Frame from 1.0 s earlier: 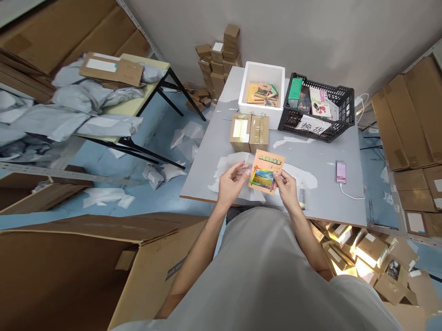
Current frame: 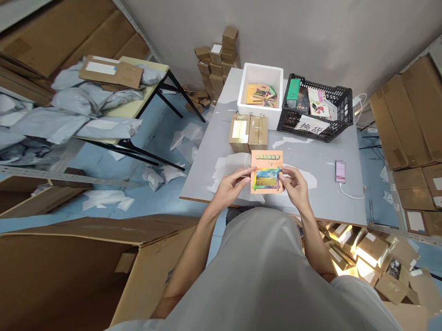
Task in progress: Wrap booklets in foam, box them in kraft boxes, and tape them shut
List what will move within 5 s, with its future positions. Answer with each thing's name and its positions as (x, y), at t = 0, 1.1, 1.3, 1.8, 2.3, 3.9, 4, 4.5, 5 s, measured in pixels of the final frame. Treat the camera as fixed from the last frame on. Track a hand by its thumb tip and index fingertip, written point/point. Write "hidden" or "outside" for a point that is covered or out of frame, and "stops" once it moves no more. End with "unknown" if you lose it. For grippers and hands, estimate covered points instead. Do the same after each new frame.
orange picture booklet: (267, 172) (274, 183) (263, 189) (265, 92) stops
white foam sheet: (231, 167) (231, 167) (231, 167) (231, 167) (252, 179) (259, 152) (264, 149) (283, 139) (276, 141)
left hand: (252, 178)/(256, 172) (273, 188)/(276, 172) (255, 182)/(257, 177) (238, 84)/(231, 72) (248, 180)/(245, 176) unknown
right hand: (281, 176)/(279, 168) (273, 187)/(268, 180) (270, 189)/(271, 178) (269, 112)/(272, 106) (268, 178)/(271, 184) (276, 150)/(268, 150) (276, 150)/(274, 146) (255, 163)/(259, 149) (268, 157)/(267, 147)

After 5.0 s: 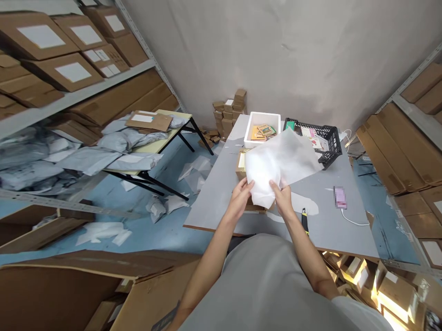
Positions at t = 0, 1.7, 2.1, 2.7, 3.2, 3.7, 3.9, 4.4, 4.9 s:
white foam sheet: (275, 166) (253, 203) (252, 205) (249, 202) (255, 201) (269, 205) (276, 217) (316, 307) hidden
opened kraft box: (254, 207) (255, 197) (255, 201) (255, 201) (257, 199) (274, 205) (282, 220) (325, 314) outside
left hand: (255, 180)/(251, 176) (245, 201)/(253, 198) (251, 206)/(253, 203) (227, 200)/(226, 198) (241, 202)/(240, 200) (253, 202)/(251, 200) (259, 213)/(258, 208) (302, 296)/(296, 275) (368, 319)/(361, 307)
right hand: (269, 180)/(269, 172) (259, 204)/(253, 203) (248, 205)/(249, 198) (278, 201)/(276, 201) (269, 202)/(269, 196) (293, 211)/(291, 206) (304, 228)/(301, 220) outside/(356, 326) outside

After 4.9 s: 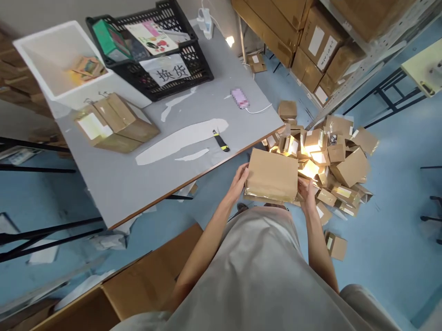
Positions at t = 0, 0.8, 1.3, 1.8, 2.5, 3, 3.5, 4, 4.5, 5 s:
opened kraft box: (272, 177) (266, 172) (259, 173) (260, 175) (270, 175) (289, 173) (339, 169) (322, 163) hidden hidden
left hand: (245, 167)/(251, 165) (235, 178)/(237, 167) unknown
right hand: (312, 178)/(294, 176) (291, 158)/(280, 154) (283, 168)/(270, 160) (280, 157)/(271, 154) (263, 147)/(258, 149) (324, 149)/(305, 156) (353, 172)/(344, 173) (279, 163)/(278, 165) (143, 154)/(146, 157) (84, 140)/(88, 122)

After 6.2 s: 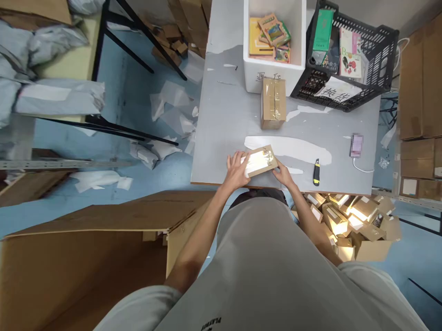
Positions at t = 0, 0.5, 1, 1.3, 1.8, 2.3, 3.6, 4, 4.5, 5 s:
taped kraft box with white labels: (260, 162) (264, 170) (265, 164) (263, 164) (263, 164) (262, 167) (258, 163) (258, 162) (258, 166) (258, 163)
left hand: (247, 178)/(249, 152) (254, 187)/(240, 161) (247, 176)/(246, 169) (243, 174)/(244, 172) (242, 179)/(243, 176) (240, 173)/(240, 168) (235, 172)/(238, 169) (237, 179)/(240, 175) (235, 169)/(237, 167) (240, 177)/(241, 171)
right hand: (271, 169)/(271, 155) (280, 186)/(284, 176) (279, 180)/(280, 174) (280, 176)/(278, 173) (280, 181)/(278, 178) (283, 177)/(282, 172) (279, 175)/(276, 173) (277, 179)/(275, 176) (280, 172)/(278, 170) (275, 177)/(274, 174)

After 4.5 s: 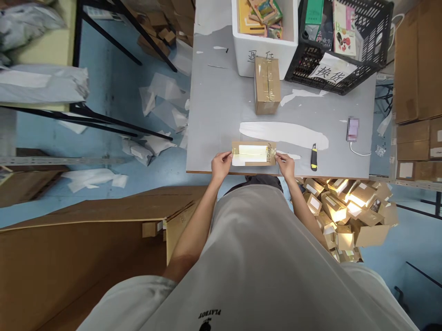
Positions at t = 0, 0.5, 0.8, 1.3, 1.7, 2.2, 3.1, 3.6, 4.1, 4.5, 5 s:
taped kraft box with white labels: (253, 154) (254, 151) (255, 148) (253, 151) (269, 150) (261, 150) (273, 147) (246, 150) (264, 152) (261, 150) (255, 153)
left hand: (230, 154)/(231, 152) (236, 163)/(236, 157) (232, 154)/(234, 152) (232, 155)/(233, 153) (260, 161)/(247, 145) (251, 161)/(250, 153) (256, 154)/(256, 150) (227, 159)/(227, 153) (259, 160)/(245, 142) (255, 158)/(250, 146) (237, 153)/(237, 151)
right hand: (276, 154)/(274, 153) (272, 161)/(270, 159) (275, 156)/(273, 154) (271, 159)/(270, 157) (287, 156)/(287, 153) (269, 158)/(270, 151) (290, 156)/(290, 151) (264, 159)/(264, 156) (285, 155)/(284, 153) (269, 156)/(270, 149) (264, 158)/(264, 153)

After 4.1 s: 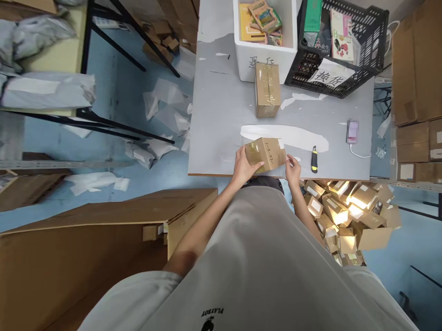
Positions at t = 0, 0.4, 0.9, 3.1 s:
taped kraft box with white labels: (265, 154) (262, 152) (256, 155) (254, 145)
left hand: (260, 162)/(247, 145) (256, 160)/(251, 148) (238, 156)/(239, 153) (235, 149)/(233, 146)
right hand: (285, 157)/(285, 155) (270, 158)/(271, 152) (265, 161)/(265, 155) (271, 158)/(274, 152)

